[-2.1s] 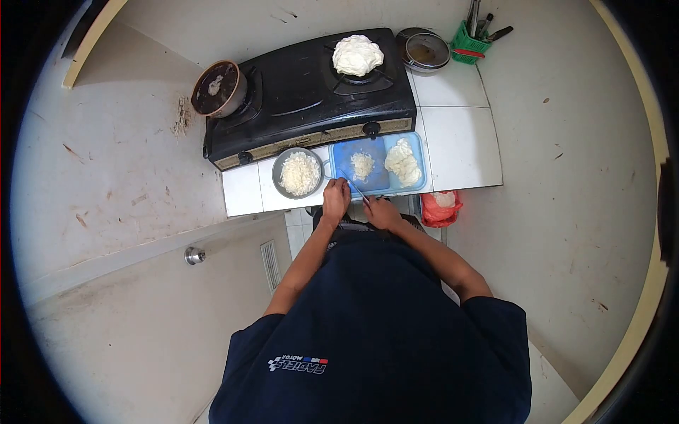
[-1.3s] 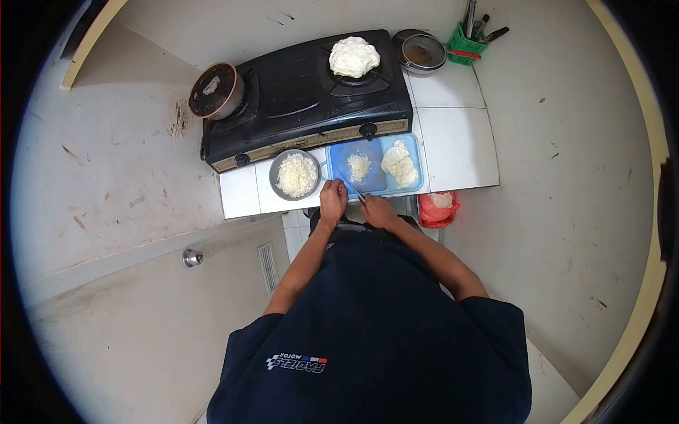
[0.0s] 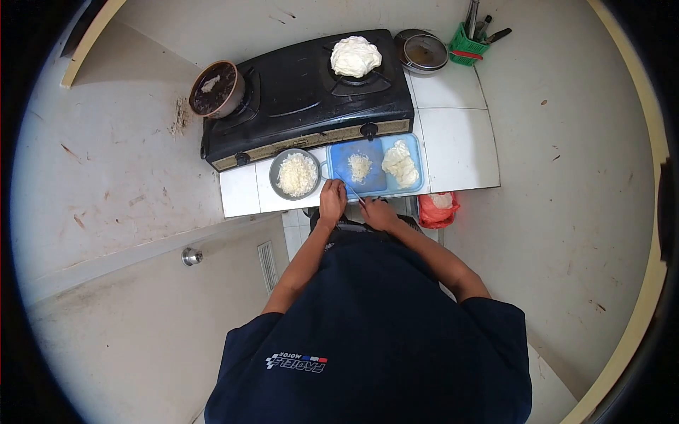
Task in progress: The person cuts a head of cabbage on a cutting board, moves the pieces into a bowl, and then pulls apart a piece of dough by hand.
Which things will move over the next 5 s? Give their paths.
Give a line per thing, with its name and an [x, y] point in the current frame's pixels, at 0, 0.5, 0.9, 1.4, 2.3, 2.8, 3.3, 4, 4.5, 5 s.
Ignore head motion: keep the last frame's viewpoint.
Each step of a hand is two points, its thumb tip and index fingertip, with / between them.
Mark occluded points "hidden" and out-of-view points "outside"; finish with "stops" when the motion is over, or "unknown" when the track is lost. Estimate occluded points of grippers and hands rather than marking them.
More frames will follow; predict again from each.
kitchen knife with dark red handle: [354, 192] [353, 189] [350, 189] [354, 194] [365, 185] [365, 169] [398, 176] [441, 219] [427, 225] [416, 197]
crumpled white cabbage leaf: hidden hidden hidden hidden hidden hidden hidden [401, 155] [392, 159] [385, 158]
left hand: [341, 185]/[342, 185] [341, 187]/[342, 185] [341, 187]/[342, 185] [341, 188]/[342, 185] [338, 192]/[341, 189] [368, 196]/[375, 168] [355, 188]/[358, 160] [390, 175]/[398, 167] [390, 156]/[392, 154] [382, 150]/[390, 151]
right hand: [361, 209]/[368, 205] [359, 203]/[367, 200] [356, 205]/[364, 201] [358, 209]/[366, 205] [371, 197]/[378, 193] [383, 186]/[387, 177] [407, 194]/[414, 190] [431, 233]/[432, 241] [418, 234]/[418, 242] [409, 202]/[412, 210]

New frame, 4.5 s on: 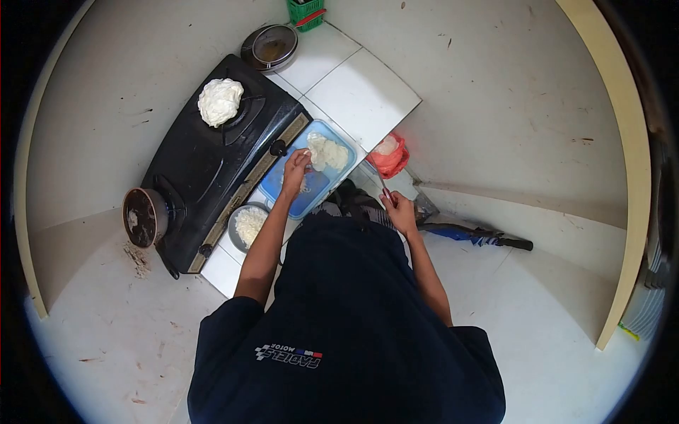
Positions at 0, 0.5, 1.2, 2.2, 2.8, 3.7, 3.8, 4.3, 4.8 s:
kitchen knife with dark red handle: [383, 184] [355, 170] [336, 149] [334, 145] [316, 129] stops
crumpled white cabbage leaf: [313, 155] [307, 159] [309, 167] [309, 164] [328, 160] [332, 154] [333, 153] [338, 150] [343, 139]
left hand: [309, 154]/[311, 151] [299, 156]/[307, 151] [300, 161]/[304, 154] [310, 165]/[308, 153] [322, 169]/[323, 159] [331, 163]/[327, 158] [332, 163]/[328, 158] [334, 160]/[331, 146] [339, 148]/[334, 138]
right hand: [382, 196]/[388, 202] [353, 178]/[363, 181] [343, 166]/[351, 164] [348, 163]/[353, 150] [335, 163]/[336, 147] [338, 162]/[338, 156] [340, 162]/[339, 156] [347, 157]/[343, 149] [352, 142]/[349, 133]

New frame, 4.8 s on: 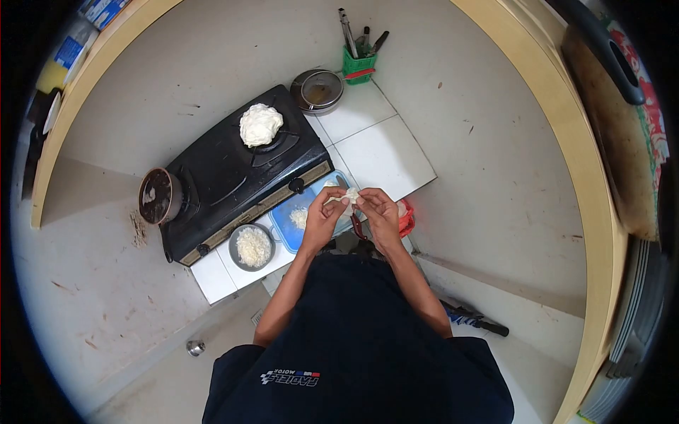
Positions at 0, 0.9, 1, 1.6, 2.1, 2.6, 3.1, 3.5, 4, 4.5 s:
crumpled white cabbage leaf: [352, 196] [341, 207] [340, 206] [331, 205] [326, 204] [323, 203] [326, 198] stops
left hand: [347, 203]/[345, 193] [336, 214]/[338, 199] [336, 213]/[339, 199] [327, 210]/[329, 197] [322, 204]/[323, 194] [316, 202]/[317, 192] [317, 204]/[318, 190] [320, 204]/[322, 182] [317, 200]/[325, 190] [317, 206]/[315, 195]
right hand: [359, 201]/[359, 192] [349, 208]/[347, 199] [348, 206]/[346, 198] [338, 203]/[335, 197] [326, 209]/[327, 200] [327, 207]/[331, 186] [335, 203]/[339, 189] [329, 206]/[332, 189] [330, 206]/[331, 186] unknown

